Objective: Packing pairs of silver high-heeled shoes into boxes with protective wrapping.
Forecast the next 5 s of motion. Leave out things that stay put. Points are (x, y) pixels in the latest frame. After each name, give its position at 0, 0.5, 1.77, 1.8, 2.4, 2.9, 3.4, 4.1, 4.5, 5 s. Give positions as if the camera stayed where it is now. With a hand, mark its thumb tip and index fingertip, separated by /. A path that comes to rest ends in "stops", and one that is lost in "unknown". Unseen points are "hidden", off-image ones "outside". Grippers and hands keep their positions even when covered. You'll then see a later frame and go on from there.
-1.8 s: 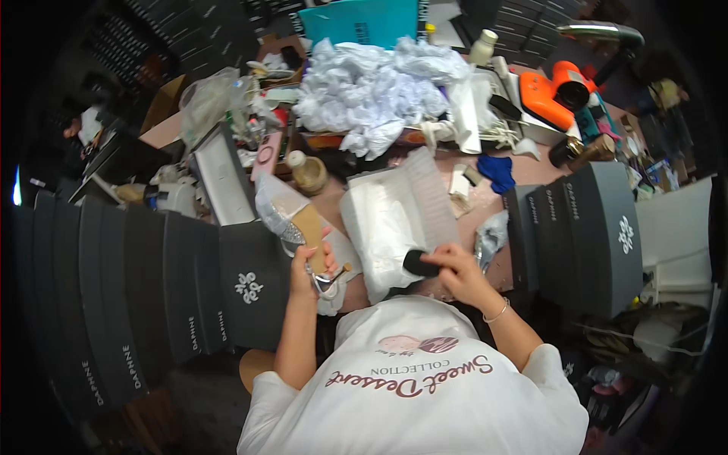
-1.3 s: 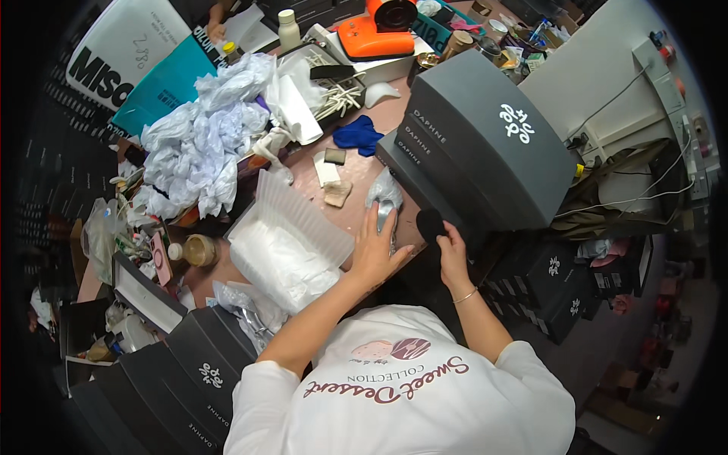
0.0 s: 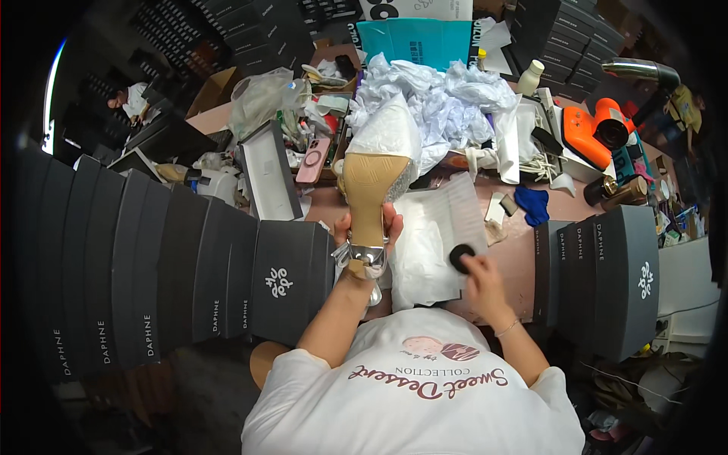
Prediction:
silver high-heeled shoe: (373, 191) (448, 253) (497, 294) stops
black sponge pad: (462, 258) (523, 233) stops
white fabric shoe bag: (421, 259) hidden (408, 378) (412, 384) (411, 393) (355, 355) (361, 364) (381, 330) (371, 343) (394, 351)
white fabric shoe bag: (352, 280) (352, 280) (352, 280) (352, 280) (352, 280) (352, 280) (347, 276) (467, 280) (450, 325) (340, 441)
left hand: (344, 215)/(369, 197) (457, 295)/(465, 264) (397, 409)/(378, 381) (411, 418)/(393, 390) (393, 397)/(401, 385) (300, 374)/(314, 359) (349, 355)/(341, 344) (351, 303)/(357, 298) (318, 334)/(315, 330) (364, 347)/(365, 341)
right hand: (471, 277)/(466, 258) (467, 287)/(470, 253) (413, 383)/(407, 385) (411, 384)/(406, 387) (434, 420)/(428, 381) (431, 350)/(425, 333) (331, 299)/(339, 302) (480, 309)/(485, 313) (419, 417)/(419, 411) outside

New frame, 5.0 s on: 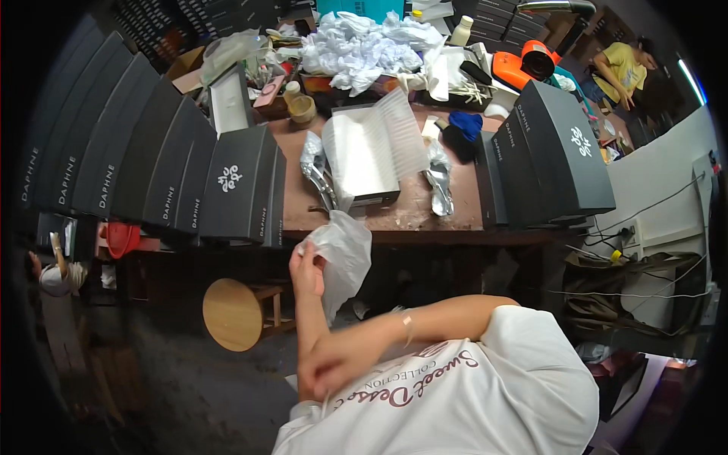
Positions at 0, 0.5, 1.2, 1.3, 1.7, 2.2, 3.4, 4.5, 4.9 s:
silver high-heeled shoe: (439, 179) (441, 178) (397, 333) (391, 330) (395, 345) (406, 351) hidden hidden hidden
white fabric shoe bag: (341, 257) (354, 272) (366, 301) (367, 314) (368, 337) (380, 343) (456, 240) (439, 203) (439, 203)
white fabric shoe bag: (292, 381) (299, 419) (299, 419) (299, 419) (299, 419) (299, 419) (299, 419) (335, 342) (336, 266)
left hand: (308, 241)/(310, 238) (327, 267)/(321, 263) (340, 296)/(336, 298) (351, 323)/(347, 322) (368, 338)/(369, 322) (385, 340)/(387, 330) (433, 342)/(435, 336) (300, 249)/(328, 252) (274, 325)/(289, 303)
right hand: (323, 397)/(324, 391) (432, 202)/(443, 182) (420, 340)/(398, 332) (412, 325)/(392, 326) (412, 336)/(394, 341) (429, 340)/(406, 346) (448, 230)/(439, 225) (257, 304)/(265, 315) (299, 185)/(297, 195)

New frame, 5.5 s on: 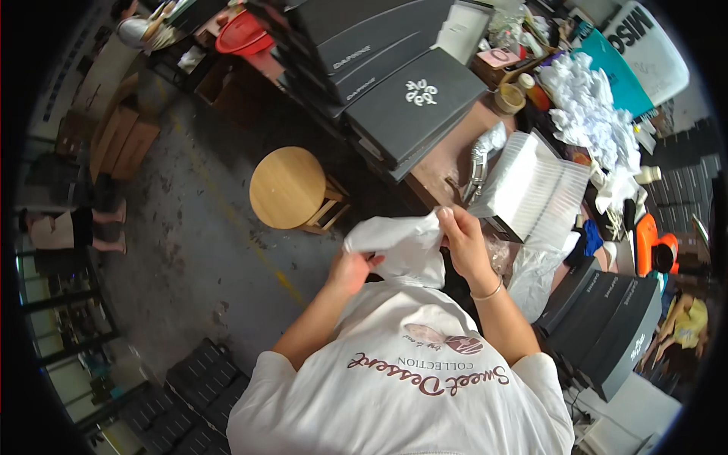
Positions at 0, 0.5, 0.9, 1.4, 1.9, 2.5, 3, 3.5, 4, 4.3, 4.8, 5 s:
silver high-heeled shoe: (482, 162) (482, 162) (482, 162) (482, 162) (482, 162) (465, 144) (473, 299) (454, 353) hidden hidden hidden hidden
white fabric shoe bag: (400, 246) (428, 216) (404, 229) (416, 245) (421, 232) (390, 242) (418, 257) (471, 348) (493, 424) (495, 438) (489, 378) (489, 325)
left hand: (362, 237)/(368, 227) (395, 247)/(404, 242) (397, 258)/(389, 226) (386, 235)/(388, 236) (402, 239)/(392, 235) (369, 240)/(371, 238) (422, 220)/(423, 219) (455, 306)/(455, 300) (449, 424)/(466, 431) (436, 440)/(446, 447) (450, 330)/(458, 317) (442, 283)/(446, 267)
right hand: (440, 209)/(435, 227) (458, 217)/(480, 187) (407, 264)/(408, 264) (429, 219)/(426, 235) (467, 176)/(486, 162) (438, 164)/(460, 153) (501, 348)/(484, 317) (470, 370)/(455, 356) (471, 388)/(476, 368) (480, 388)/(485, 368) (456, 341)/(467, 316) (448, 315)/(460, 288)

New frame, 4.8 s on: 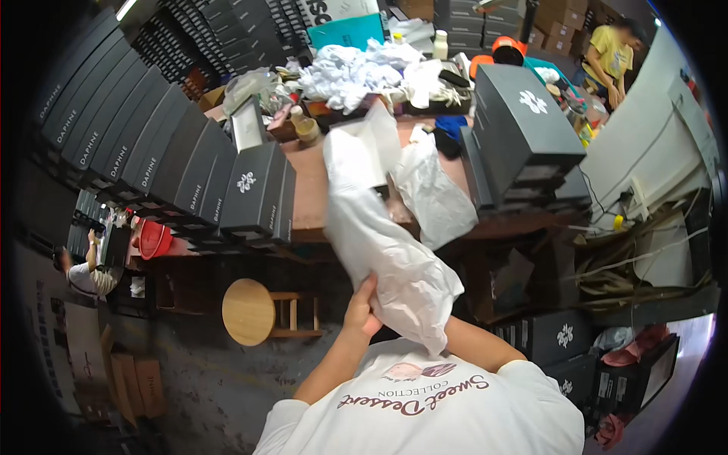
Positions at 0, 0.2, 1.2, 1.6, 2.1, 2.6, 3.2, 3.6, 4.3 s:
white fabric shoe bag: (432, 191) (432, 191) (432, 191) (432, 191) (432, 191) (430, 200) (395, 118) (296, 139) (348, 160)
white fabric shoe bag: (392, 264) (331, 231) (346, 107) (337, 145) (340, 132) (340, 132) (340, 132) (340, 132) hidden
dark shoebox with white interior: (355, 157) (355, 157) (355, 157) (355, 157) (355, 157) (349, 182) (349, 164) (348, 171) (348, 171)
translucent ribbed foam sheet: (381, 139) (381, 139) (381, 139) (381, 139) (367, 150) (353, 184) (354, 163) stops
left hand: (370, 277)/(382, 269) (333, 257)/(341, 251) (337, 219)/(355, 226) (347, 191)/(345, 184) (345, 181)/(350, 171) (367, 188)/(356, 179) (366, 158)/(379, 170) (300, 165)/(303, 155) (353, 169)/(356, 172)
right hand: (394, 283)/(391, 262) (367, 273)/(364, 252) (358, 159)/(360, 154) (367, 198)/(376, 190) (363, 192)/(363, 186) (454, 234)/(470, 222) (386, 110)/(394, 122) (320, 183)/(323, 189) (350, 180)/(359, 163)

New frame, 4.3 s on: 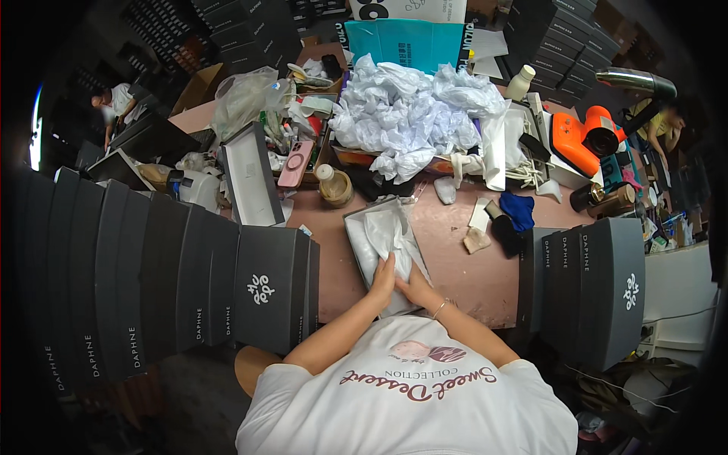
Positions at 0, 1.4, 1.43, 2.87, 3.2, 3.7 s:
white fabric shoe bag: (389, 245) (394, 271) (394, 271) hidden hidden hidden
dark shoebox with white interior: (387, 257) (395, 289) (397, 289) (390, 292) (383, 294) (425, 305)
dark shoebox lid with white logo: (251, 179) (251, 179) (251, 179) (430, 257) (389, 290) (431, 306)
translucent ribbed foam sheet: (395, 245) (397, 275) (399, 273) (381, 272) hidden hidden
left hand: (394, 255)/(393, 249) (405, 314)/(411, 292) (405, 315)/(410, 293) (388, 308)/(374, 284) (358, 297)/(358, 287) (377, 309)/(398, 294)
right hand: (392, 279)/(402, 250) (401, 343)/(401, 337) (403, 341)/(404, 335) (474, 242)/(470, 227) (404, 274)/(414, 275) (438, 345)/(473, 292)

